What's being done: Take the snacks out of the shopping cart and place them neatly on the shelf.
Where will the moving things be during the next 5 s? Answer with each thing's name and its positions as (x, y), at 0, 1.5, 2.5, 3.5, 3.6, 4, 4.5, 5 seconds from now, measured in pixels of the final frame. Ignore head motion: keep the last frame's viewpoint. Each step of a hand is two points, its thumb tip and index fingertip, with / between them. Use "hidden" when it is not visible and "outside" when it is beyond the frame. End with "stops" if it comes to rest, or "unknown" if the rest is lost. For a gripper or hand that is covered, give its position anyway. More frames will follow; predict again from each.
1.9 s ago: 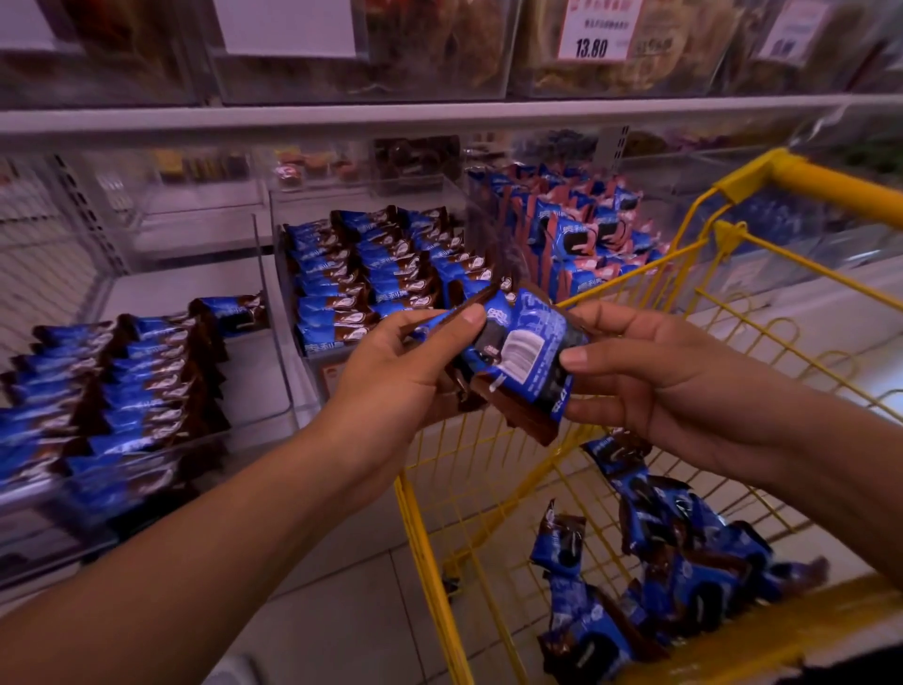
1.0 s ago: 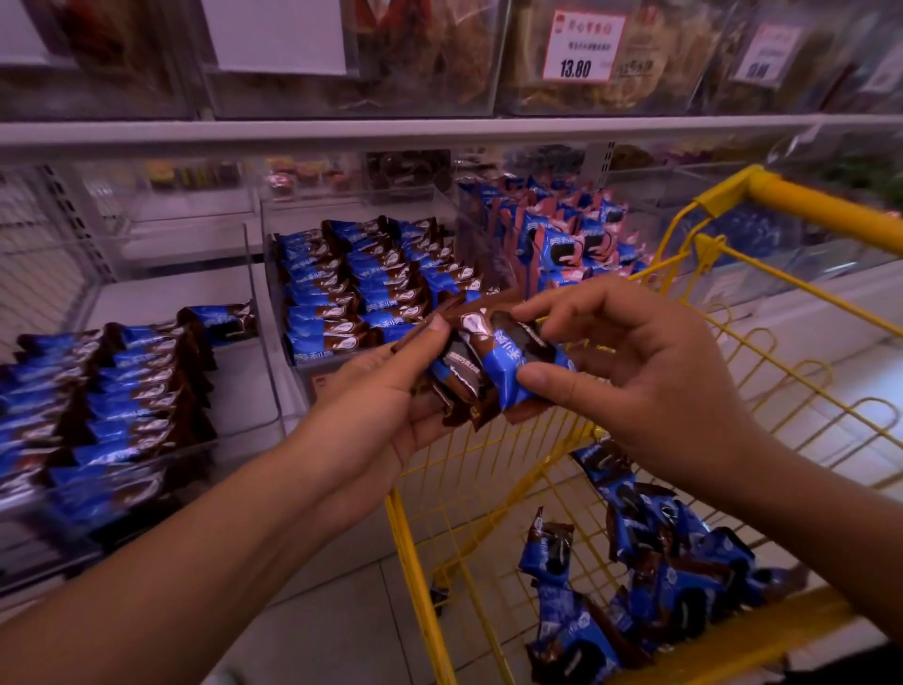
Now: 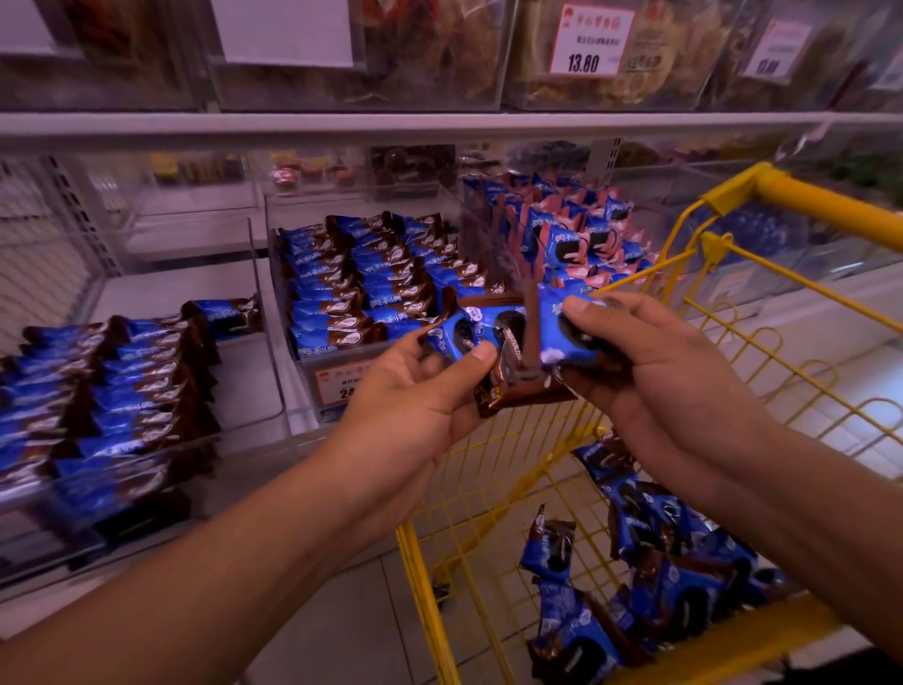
bunch of blue and brown Oreo packets: (519, 343) (138, 280) (232, 338) (220, 347) (228, 345) stops
bunch of blue and brown Oreo packets: hidden hidden hidden hidden hidden hidden (641, 554) (620, 566)
left hand: (488, 347)/(491, 318) (118, 353)/(101, 329) (137, 412)/(154, 370) (152, 397)/(146, 364) (161, 354)/(139, 353) (563, 477)/(521, 439) (592, 605)/(565, 528) (538, 555)/(520, 534)
right hand: (574, 309)/(569, 305) (119, 342)/(166, 277) (236, 373)/(224, 293) (235, 345)/(235, 301) (204, 323)/(205, 279) (692, 537)/(649, 471) (694, 593)/(621, 517) (677, 609)/(590, 542)

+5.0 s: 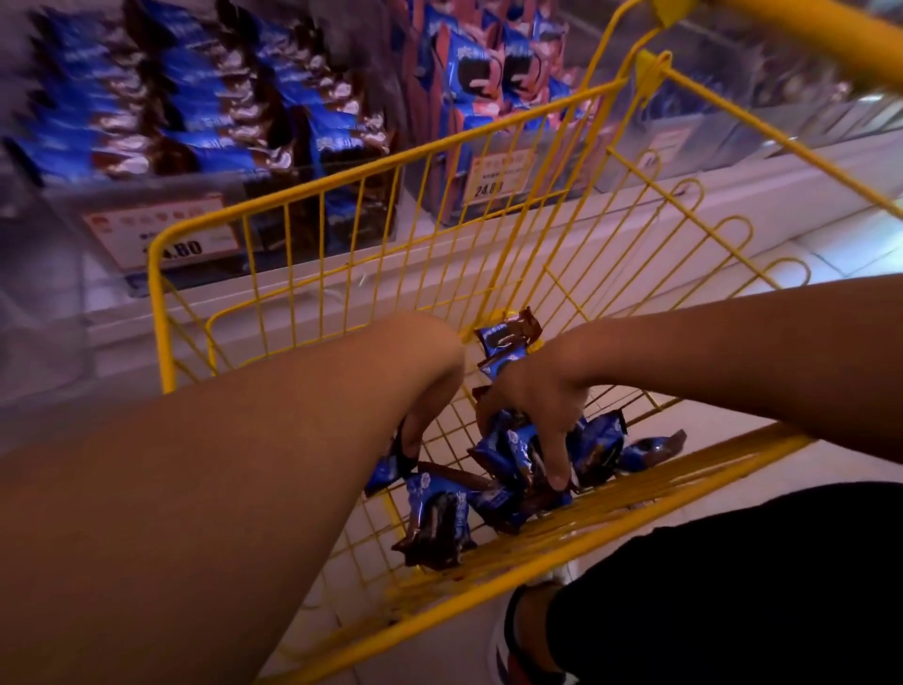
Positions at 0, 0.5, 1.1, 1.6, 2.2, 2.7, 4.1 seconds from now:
bunch of blue and brown Oreo packets: (508, 445) (414, 341) (327, 191) (299, 216) (341, 179) (297, 204) outside
left hand: (421, 439)/(407, 420) (333, 308)/(359, 292) (280, 163)/(300, 193) (263, 133)/(375, 234) (261, 154)/(347, 206) (279, 246)/(353, 199) unknown
right hand: (556, 481)/(484, 424) (464, 385)/(411, 346) (353, 95)/(330, 172) (340, 78)/(302, 173) (424, 61)/(389, 100) (373, 155)/(354, 174) outside

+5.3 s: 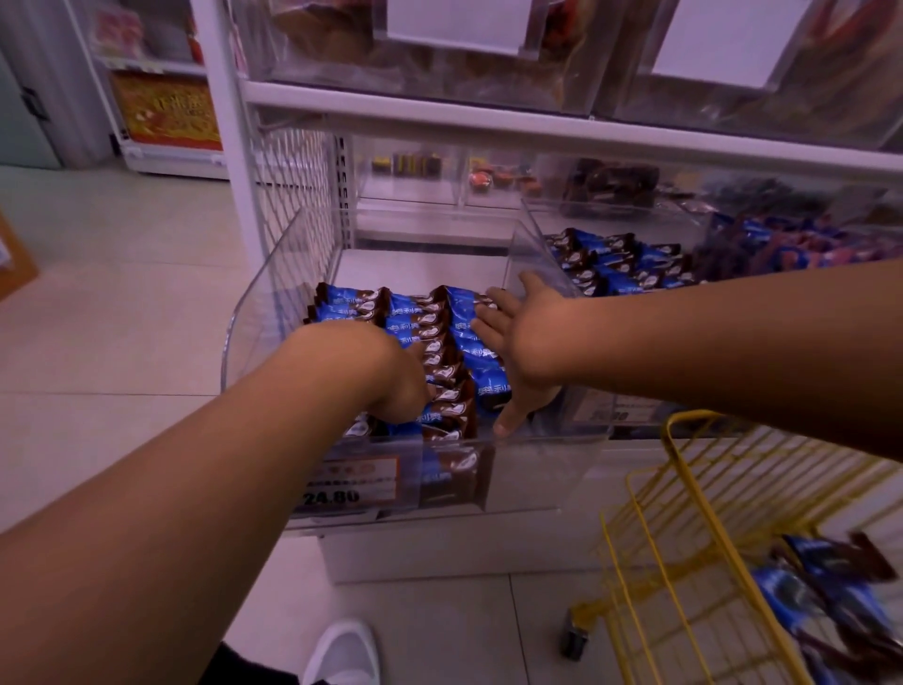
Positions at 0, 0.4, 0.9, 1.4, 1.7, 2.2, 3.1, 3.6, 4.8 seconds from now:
bunch of blue and brown Oreo packets: (487, 374) hidden hidden hidden hidden hidden (511, 373) stops
bunch of blue and brown Oreo packets: hidden hidden hidden outside outside outside (761, 558) (858, 414) (887, 379)
left hand: (419, 388)/(429, 358) (647, 366)/(579, 378) outside outside/(792, 684) (811, 667)/(788, 612) (765, 624)/(742, 588) (803, 548)/(833, 513) (773, 412)/(763, 362) (879, 404)/(826, 419)
right hand: (491, 425)/(473, 316) (818, 358)/(813, 332) outside outside outside outside (775, 683)/outside outside outside

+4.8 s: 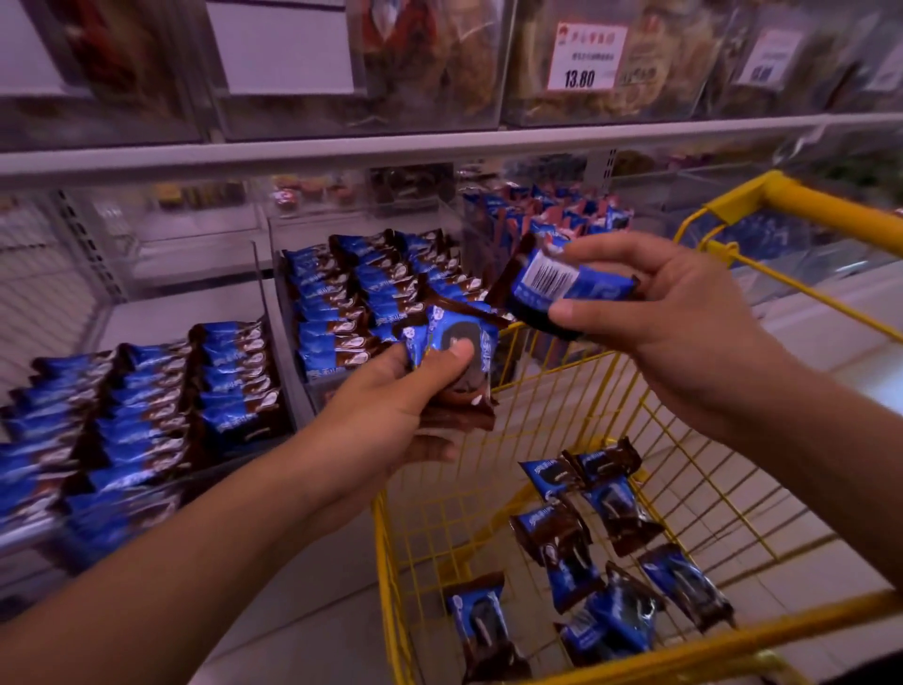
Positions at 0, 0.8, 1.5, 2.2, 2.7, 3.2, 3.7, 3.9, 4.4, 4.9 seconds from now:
bunch of blue and brown Oreo packets: (501, 325) (481, 344) (490, 321) (461, 351) (366, 320) (122, 345) (234, 435) (239, 443) stops
left hand: (469, 352)/(476, 369) (446, 340)/(449, 332) (463, 354)/(447, 301) (463, 341)/(457, 297) (342, 304)/(350, 237) (87, 313)/(104, 361) (172, 397)/(164, 410) (201, 426)/(175, 423) (240, 394)/(193, 404) (525, 638)/(506, 562)
right hand: (561, 316)/(556, 263) (552, 351)/(526, 266) (566, 314)/(543, 299) (478, 399)/(472, 301) (372, 381)/(364, 277) (101, 406)/(137, 337) (242, 479)/(228, 427) (246, 500)/(229, 428) (265, 312)/(328, 316) (581, 562)/(562, 495)

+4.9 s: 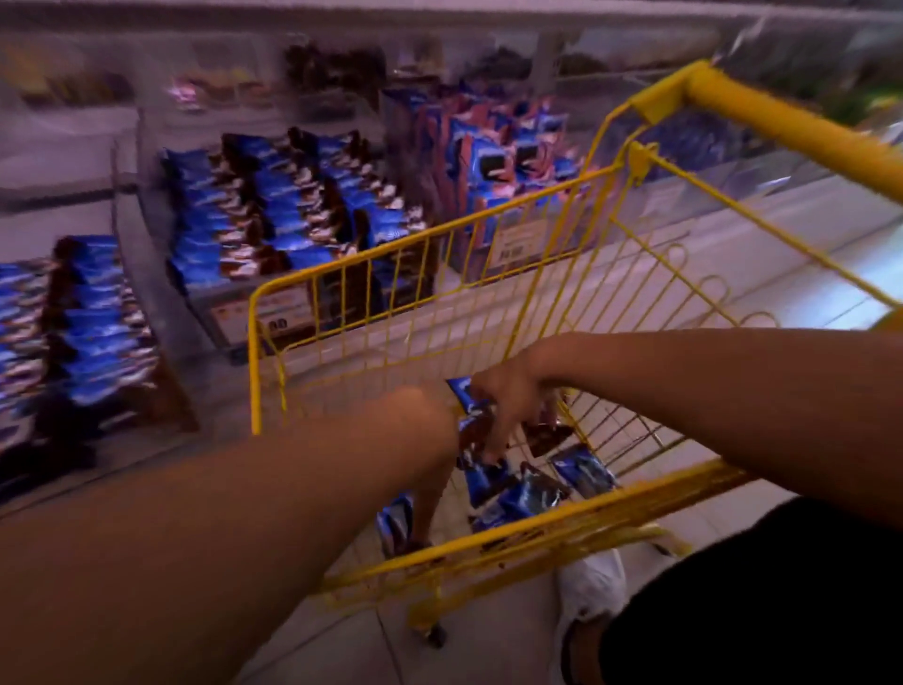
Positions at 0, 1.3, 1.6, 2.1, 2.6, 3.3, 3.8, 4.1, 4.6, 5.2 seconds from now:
pair of blue and brown Oreo packets: hidden (293, 267) (279, 284) (238, 248) (259, 212) outside outside outside outside outside
blue and brown Oreo packet: hidden (409, 216) (392, 227) (409, 290) (401, 279) (319, 228) (28, 346) (115, 394) (124, 393) (116, 393)
left hand: (432, 529)/(423, 468) (333, 256)/(347, 256) (366, 329)/(377, 276) (306, 217)/(329, 220) (346, 255)/(353, 210) (105, 158)/(137, 142) outside outside outside outside
right hand: (489, 463)/(482, 406) (403, 286)/(387, 245) (389, 295)/(379, 244) (369, 295)/(351, 264) (365, 242)/(351, 242) (335, 234)/(307, 228) (29, 365)/(27, 316) (145, 380)/(101, 365) (114, 385)/(99, 375) (3, 330)/(44, 293)

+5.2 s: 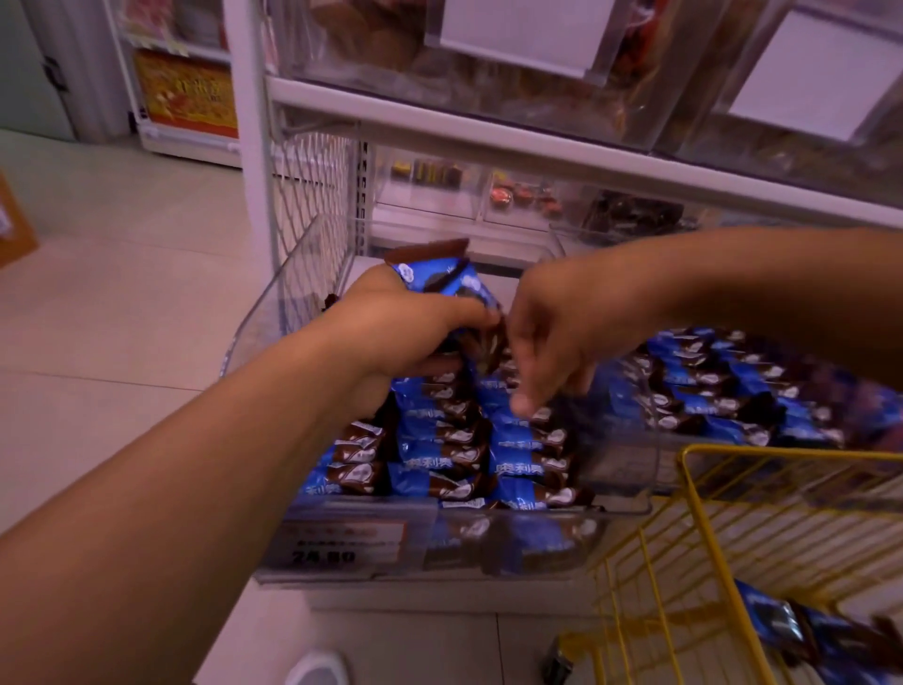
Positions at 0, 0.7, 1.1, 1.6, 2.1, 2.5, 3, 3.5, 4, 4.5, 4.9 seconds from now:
pair of blue and brown Oreo packets: (449, 294) (465, 265) (413, 283) (368, 300) (385, 264) (345, 294) (352, 293) (575, 412) hidden hidden hidden
left hand: (498, 318)/(486, 306) (444, 237)/(446, 263) (379, 258)/(404, 289) (391, 414)/(378, 374) (384, 420)/(388, 373) (384, 420)/(389, 371) (396, 406)/(384, 386) outside outside outside outside
right hand: (518, 426)/(534, 393) (530, 306)/(498, 272) (462, 314)/(436, 289) (390, 312)/(367, 260) (377, 286)/(396, 248) (341, 313)/(348, 267) (354, 302)/(366, 270) outside outside outside outside

